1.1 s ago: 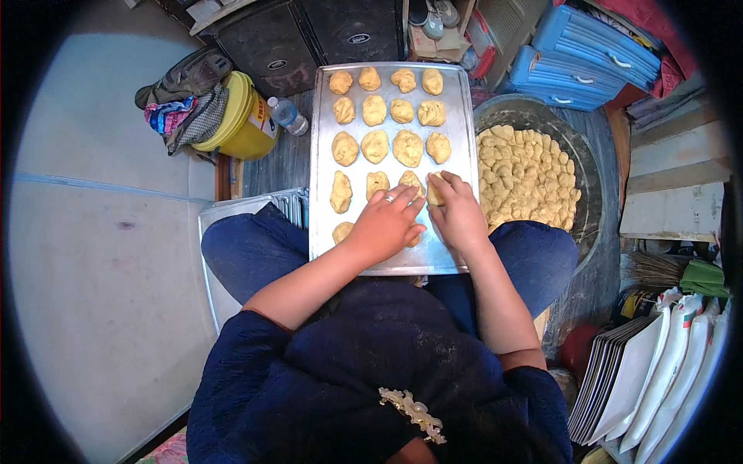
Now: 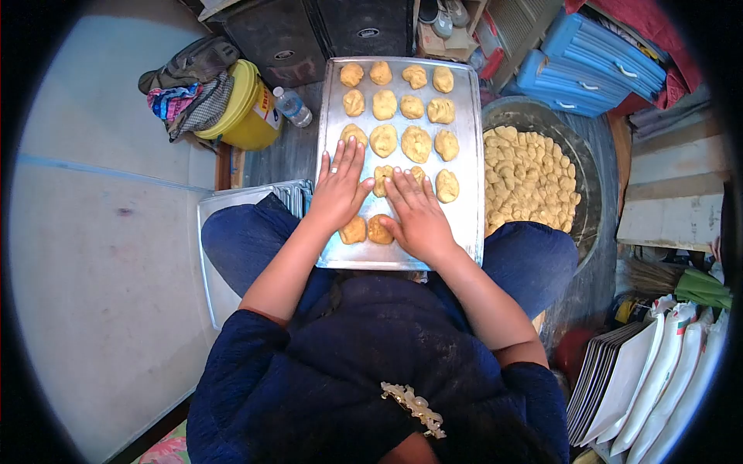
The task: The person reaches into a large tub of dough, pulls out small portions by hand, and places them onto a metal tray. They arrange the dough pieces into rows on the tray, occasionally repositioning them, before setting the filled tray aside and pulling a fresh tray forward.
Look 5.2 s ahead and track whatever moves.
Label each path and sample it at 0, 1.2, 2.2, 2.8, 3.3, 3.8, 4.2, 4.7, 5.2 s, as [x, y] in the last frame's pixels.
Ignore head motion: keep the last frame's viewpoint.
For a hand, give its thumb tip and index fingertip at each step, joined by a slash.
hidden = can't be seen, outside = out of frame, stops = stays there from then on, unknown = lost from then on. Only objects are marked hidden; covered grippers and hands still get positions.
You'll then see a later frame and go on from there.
left hand: [371, 178]/[359, 142] [376, 96]/[362, 70] [397, 90]/[390, 67] [377, 79]/[364, 58] [412, 110]/[415, 90] [426, 132]/[427, 110] [425, 177]/[433, 151] [418, 195]/[424, 189] [379, 248]/[385, 231]
right hand: [381, 216]/[388, 176] [372, 119]/[385, 87] [411, 69]/[411, 69] [426, 83]/[443, 62] [436, 109]/[446, 98] [448, 102]/[449, 90] [445, 142]/[446, 133] [441, 194]/[443, 173] [413, 245]/[413, 226]

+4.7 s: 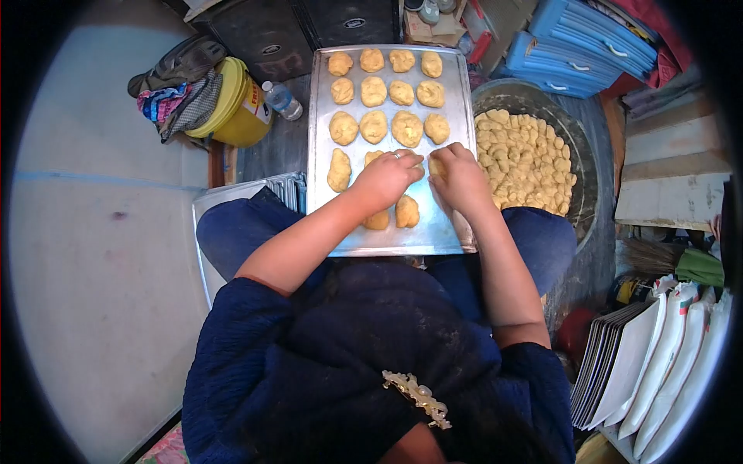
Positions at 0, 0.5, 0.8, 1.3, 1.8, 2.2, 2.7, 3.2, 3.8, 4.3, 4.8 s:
round dough piece: hidden hidden hidden hidden hidden hidden hidden hidden hidden [458, 201] [437, 210]
left hand: [410, 178]/[416, 172] [373, 234]/[378, 215] [349, 233]/[352, 210] [335, 206]/[342, 187] [339, 177]/[345, 160] [356, 151]/[353, 123] [456, 135]/[456, 103] [491, 195]/[490, 173] [402, 217]/[406, 191] [407, 228]/[412, 208] [414, 224]/[416, 208]
right hand: [433, 176]/[434, 155] [408, 229]/[406, 209] [377, 233]/[366, 203] [379, 215]/[372, 188] [372, 180]/[366, 156] [359, 161]/[366, 129] [464, 114]/[475, 90] [460, 199]/[479, 189] [490, 177]/[498, 177] [462, 195]/[467, 183] [434, 222]/[439, 198]

